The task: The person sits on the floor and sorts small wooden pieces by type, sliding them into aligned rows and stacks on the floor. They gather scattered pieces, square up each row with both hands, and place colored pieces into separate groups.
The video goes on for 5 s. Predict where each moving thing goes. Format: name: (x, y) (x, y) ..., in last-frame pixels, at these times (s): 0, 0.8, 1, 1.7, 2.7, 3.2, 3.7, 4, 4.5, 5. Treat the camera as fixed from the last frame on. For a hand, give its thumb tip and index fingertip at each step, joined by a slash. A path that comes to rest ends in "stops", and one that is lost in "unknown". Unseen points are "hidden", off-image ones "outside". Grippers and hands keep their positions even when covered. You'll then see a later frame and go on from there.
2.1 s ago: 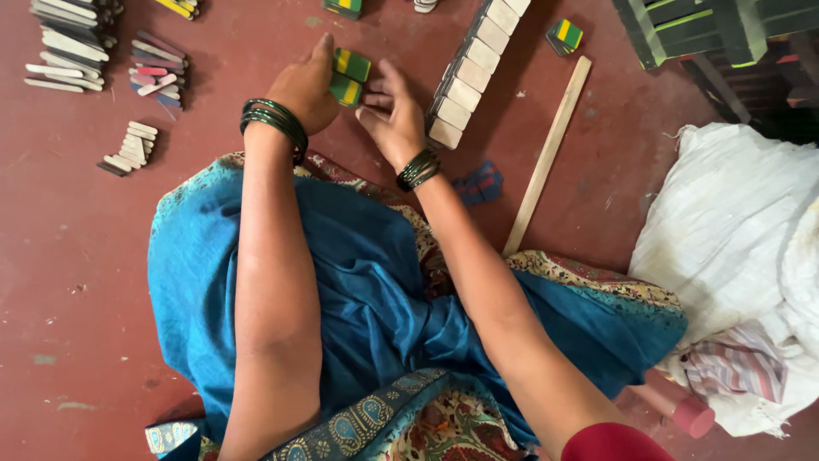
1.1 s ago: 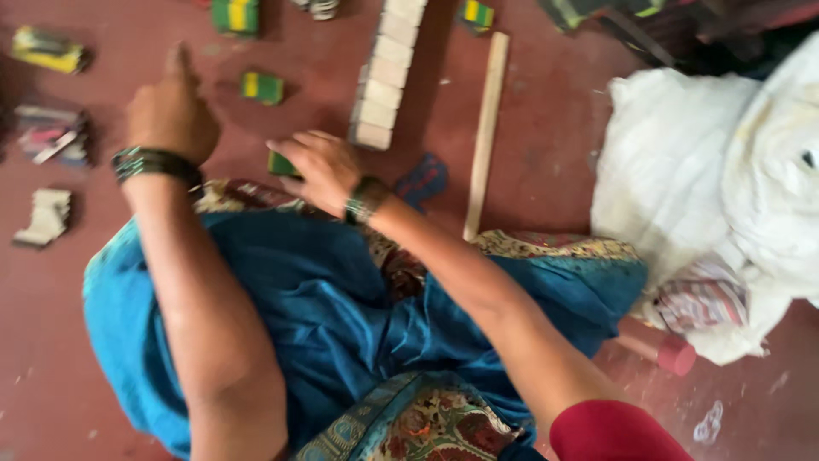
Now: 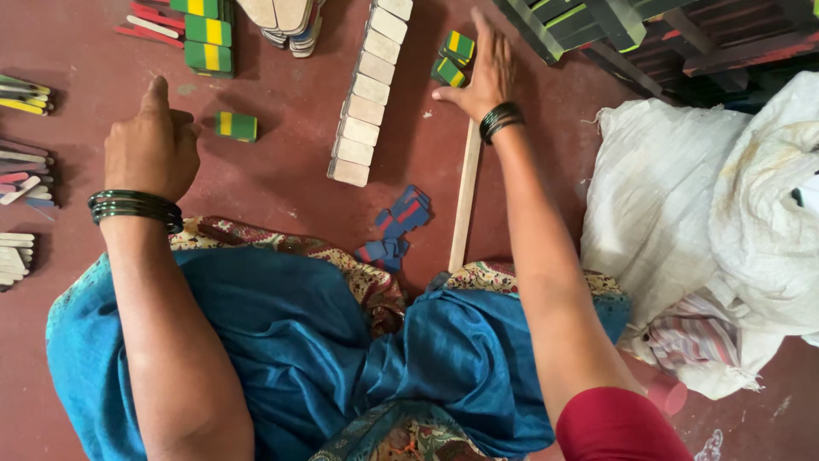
green and yellow striped tile stack: (235, 125) (235, 125) (235, 125) (235, 125) (458, 90) (441, 91) stops
long wooden strip: (467, 179) (467, 179) (467, 179) (467, 179) (467, 179) (467, 179) (467, 179) (467, 179) (489, 156) (483, 153)
left hand: (185, 126)/(159, 77) (197, 132)/(180, 83) (199, 133)/(182, 83) (208, 125)/(205, 85) (194, 117)/(198, 75) (185, 125)/(191, 87) (180, 124)/(185, 96) (330, 113)/(360, 70) (408, 84)/(396, 40) (433, 59)/(424, 14)
right hand: (438, 93)/(474, 14) (442, 98)/(440, 27) (439, 94)/(437, 41) (400, 79)/(399, 48) (441, 99)/(456, 73) (434, 103)/(444, 81) (450, 109)/(468, 79) (531, 93)/(500, 66) (504, 77)/(506, 51) (458, 57)/(468, 19)

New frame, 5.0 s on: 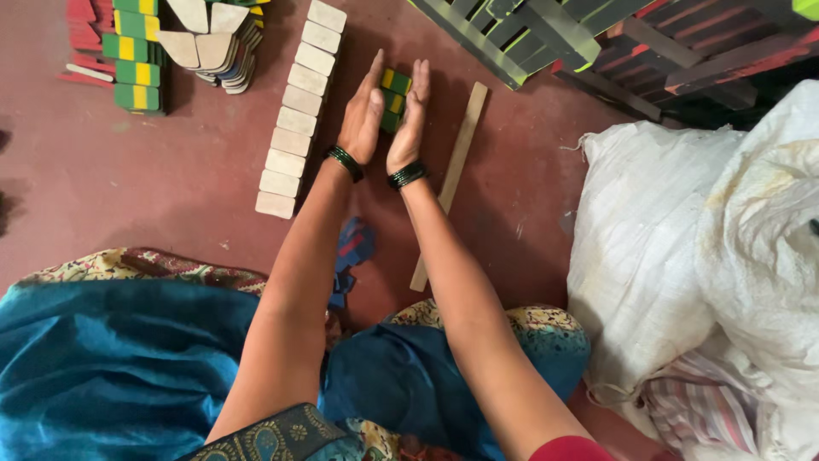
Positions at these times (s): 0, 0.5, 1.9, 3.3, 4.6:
green and yellow striped tile stack: (393, 102) (392, 134) stops
green and yellow striped tile stack: (389, 122) (390, 153) stops
green and yellow striped tile stack: (395, 82) (393, 112) (394, 109) (393, 114) (395, 107)
left hand: (377, 90)/(379, 48) (377, 132)/(371, 83) (365, 160)/(371, 108) (403, 165)/(360, 105) (401, 162)/(364, 106)
right hand: (417, 87)/(428, 49) (426, 116)/(434, 81) (389, 119)/(397, 86) (405, 125)/(418, 110) (413, 99)/(407, 87)

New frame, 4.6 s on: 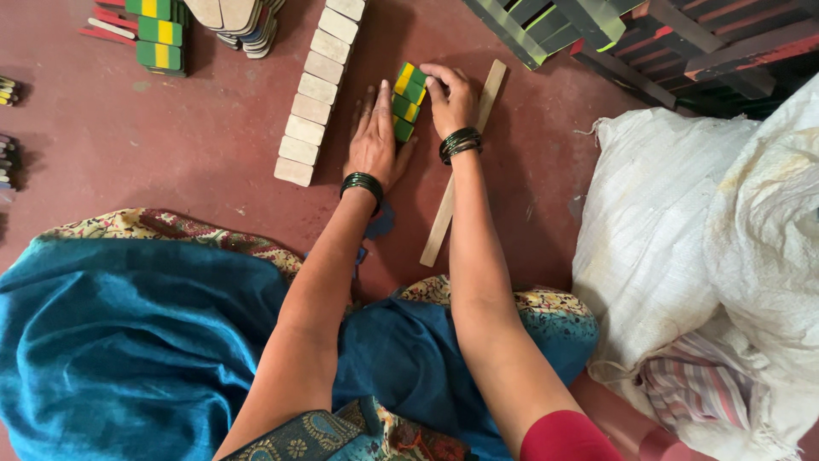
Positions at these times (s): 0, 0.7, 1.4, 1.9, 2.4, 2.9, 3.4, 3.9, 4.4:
green and yellow striped tile stack: (160, 56) (160, 56) (175, 30) (203, 100) (406, 191) (414, 173) (396, 193) (479, 123) (423, 56)
left hand: (414, 139)/(380, 80) (428, 186)/(404, 116) (217, 50)/(142, 17) (239, 109)/(183, 84) (407, 207)/(391, 165) (418, 210)/(386, 132) (405, 206)/(396, 155) (386, 193)/(377, 144) (406, 100)/(373, 39)
right hand: (429, 76)/(424, 63) (459, 114)/(452, 102) (427, 182)/(426, 166) (427, 178)/(423, 163) (405, 190)/(406, 157) (429, 167)/(412, 137) (402, 194)/(392, 152) (465, 135)/(472, 101) (416, 77)/(417, 42)

